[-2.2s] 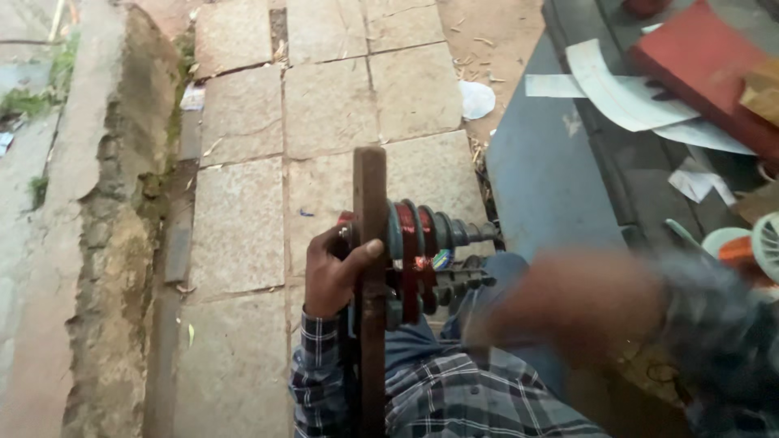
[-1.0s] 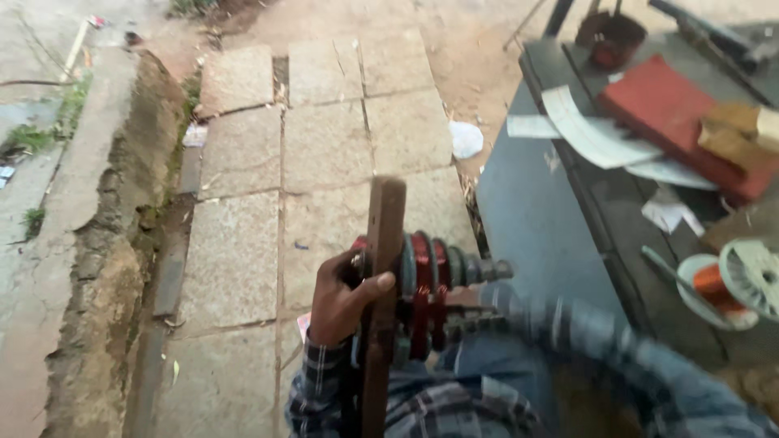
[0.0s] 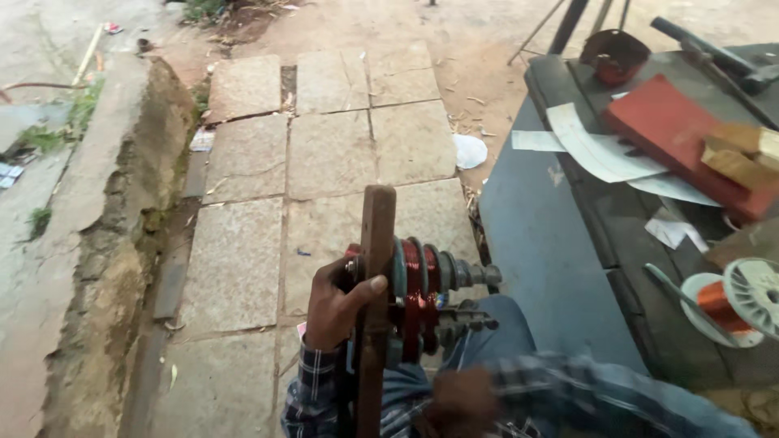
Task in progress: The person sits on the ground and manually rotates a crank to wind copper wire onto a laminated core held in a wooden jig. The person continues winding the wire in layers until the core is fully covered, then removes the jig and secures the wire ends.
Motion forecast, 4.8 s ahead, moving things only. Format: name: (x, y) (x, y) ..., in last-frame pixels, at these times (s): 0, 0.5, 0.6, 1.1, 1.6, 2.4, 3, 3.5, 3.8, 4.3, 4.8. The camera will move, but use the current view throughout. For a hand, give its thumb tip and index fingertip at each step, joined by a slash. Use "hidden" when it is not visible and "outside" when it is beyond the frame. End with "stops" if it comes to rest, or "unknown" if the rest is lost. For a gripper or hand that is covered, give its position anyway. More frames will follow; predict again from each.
small wooden wire guide: hidden hidden (468, 367) (470, 253) (455, 195) (463, 278) (439, 202) (426, 204) (446, 422) (441, 401) (443, 418)
right hand: (446, 405)/(431, 410) (464, 419)/(451, 426) (491, 354)/(478, 356) (475, 267)/(453, 267) (460, 236)/(442, 226) (470, 301)/(460, 304) (449, 249)/(437, 247) (446, 248)/(434, 249) (470, 386)/(470, 390) (469, 399)/(462, 409) (465, 385)/(458, 386)

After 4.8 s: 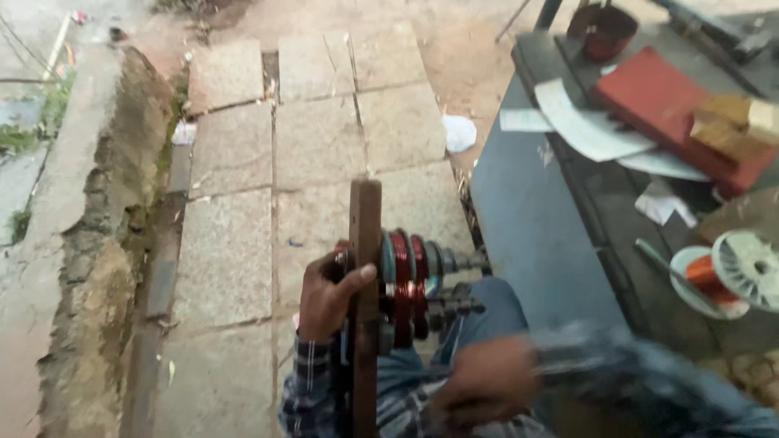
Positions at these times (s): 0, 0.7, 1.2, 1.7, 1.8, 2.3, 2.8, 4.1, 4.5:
wooden winding jig with copper coils: (388, 293) (400, 299) (401, 303) (392, 301) (398, 303) (395, 297) (400, 295) (403, 299) (396, 304)
small wooden wire guide: (436, 414) (448, 200) (450, 208) (447, 229) hidden hidden hidden (451, 230) (433, 413)
left hand: (369, 268)/(372, 261) (381, 279)/(382, 268) (383, 279)/(383, 268) (373, 278)/(374, 270) (376, 284)/(379, 268) (373, 279)/(372, 266) (379, 279)/(378, 268) stops
right hand: (457, 381)/(451, 381) (460, 242)/(445, 244) (469, 253)/(454, 250) (470, 267)/(454, 263) (427, 259)/(415, 256) (414, 259)/(402, 257) (420, 286)/(407, 287) (495, 258)/(470, 252) (452, 414)/(435, 415)

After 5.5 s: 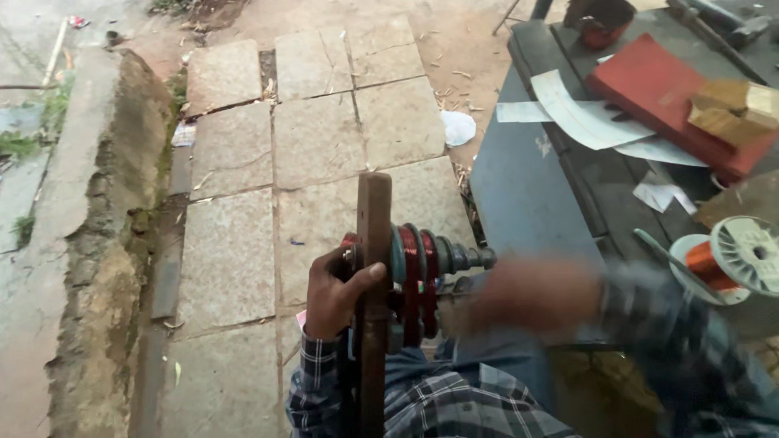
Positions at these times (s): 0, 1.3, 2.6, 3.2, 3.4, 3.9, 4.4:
wooden winding jig with copper coils: (397, 288) (395, 292) (414, 301) (410, 290) (412, 288) (415, 275) (401, 288)
small wooden wire guide: (454, 314) (424, 401) (436, 202) hidden hidden hidden hidden
left hand: (379, 270)/(379, 261) (378, 266)/(376, 259) (394, 281)/(393, 268) (387, 263)/(396, 252) (397, 255)/(405, 255) (395, 237)/(402, 255) (369, 247)/(398, 255)
right hand: (489, 318)/(469, 325) (455, 385)/(435, 391) (459, 215)/(448, 212) (450, 336)/(441, 328) (492, 323)/(460, 327) (498, 318)/(456, 312) (481, 311)/(448, 330)

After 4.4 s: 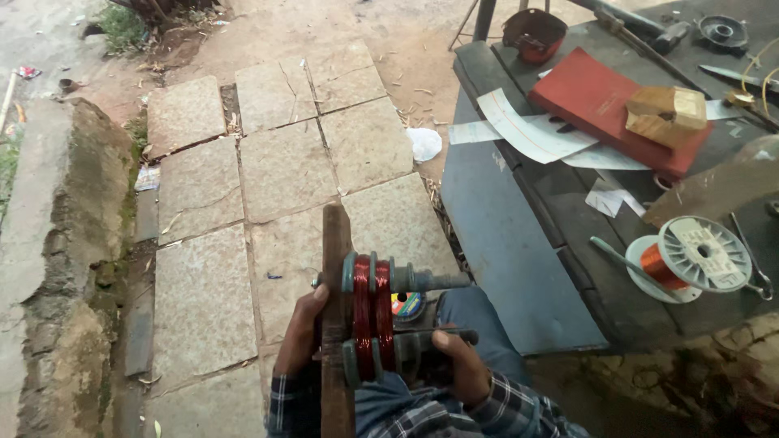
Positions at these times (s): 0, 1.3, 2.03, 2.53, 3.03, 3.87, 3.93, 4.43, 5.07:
wooden winding jig with copper coils: (359, 320) (378, 322) (360, 318) (360, 320) (371, 328) (368, 329) (374, 333) (369, 331) (365, 323)
small wooden wire guide: hidden hidden (415, 385) (432, 415) (432, 347) (433, 259) (421, 217) (408, 217) hidden
left hand: (321, 284)/(354, 287) (355, 324)/(359, 291) (338, 326)/(337, 295) (342, 323)/(348, 301) (352, 336)/(352, 301) (352, 338)/(351, 303) (355, 341)/(352, 303) (350, 344)/(350, 307) (347, 337)/(346, 295)
right hand: (439, 332)/(411, 355) (443, 367)/(427, 350) (425, 379)/(417, 378) (446, 415)/(438, 412) (404, 312)/(404, 320) (447, 291)/(438, 288) (427, 262)/(419, 260) (424, 249)/(414, 244) (413, 365)/(396, 369)

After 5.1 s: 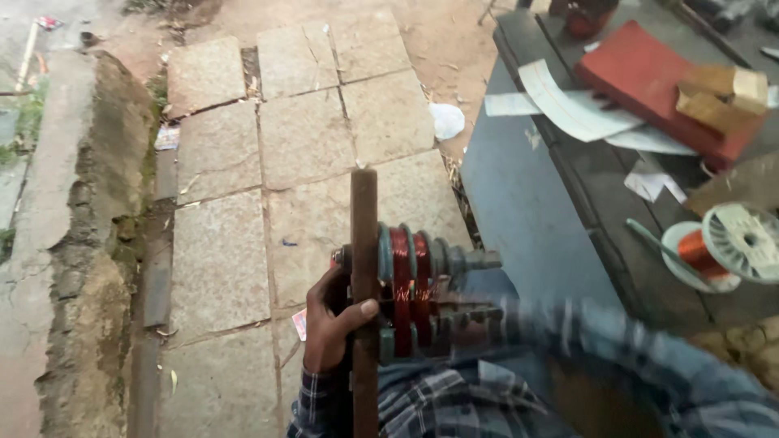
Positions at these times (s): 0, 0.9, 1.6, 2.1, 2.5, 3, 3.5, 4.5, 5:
small wooden wire guide: hidden hidden (472, 368) (463, 234) (464, 370) (468, 291) (459, 188) hidden hidden
right hand: (432, 341)/(414, 344) (429, 302)/(428, 298) (486, 357)/(476, 355) (477, 264)/(459, 255) (485, 365)/(477, 360) (481, 297)/(468, 294) (473, 232)/(452, 231) (456, 329)/(443, 335) (470, 370)/(460, 376)

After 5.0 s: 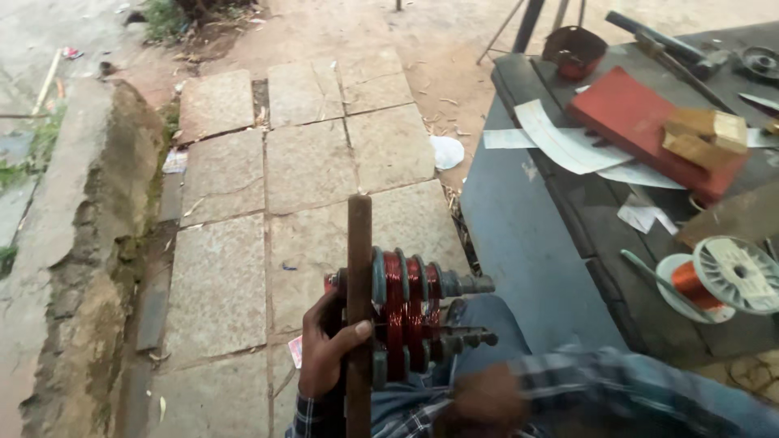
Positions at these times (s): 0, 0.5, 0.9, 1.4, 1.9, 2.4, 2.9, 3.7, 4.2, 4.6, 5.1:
small wooden wire guide: hidden (454, 381) (455, 405) (460, 329) (448, 222) (438, 222) hidden hidden hidden hidden hidden
right hand: (464, 382)/(455, 389) (469, 338)/(461, 340) (477, 391)/(460, 388) (468, 320)/(456, 315) (464, 271)/(459, 270) (445, 263)/(432, 258) (455, 339)/(446, 337) (443, 322)/(433, 321) (455, 373)/(448, 368) (435, 357)/(425, 348) (451, 368)/(438, 359)

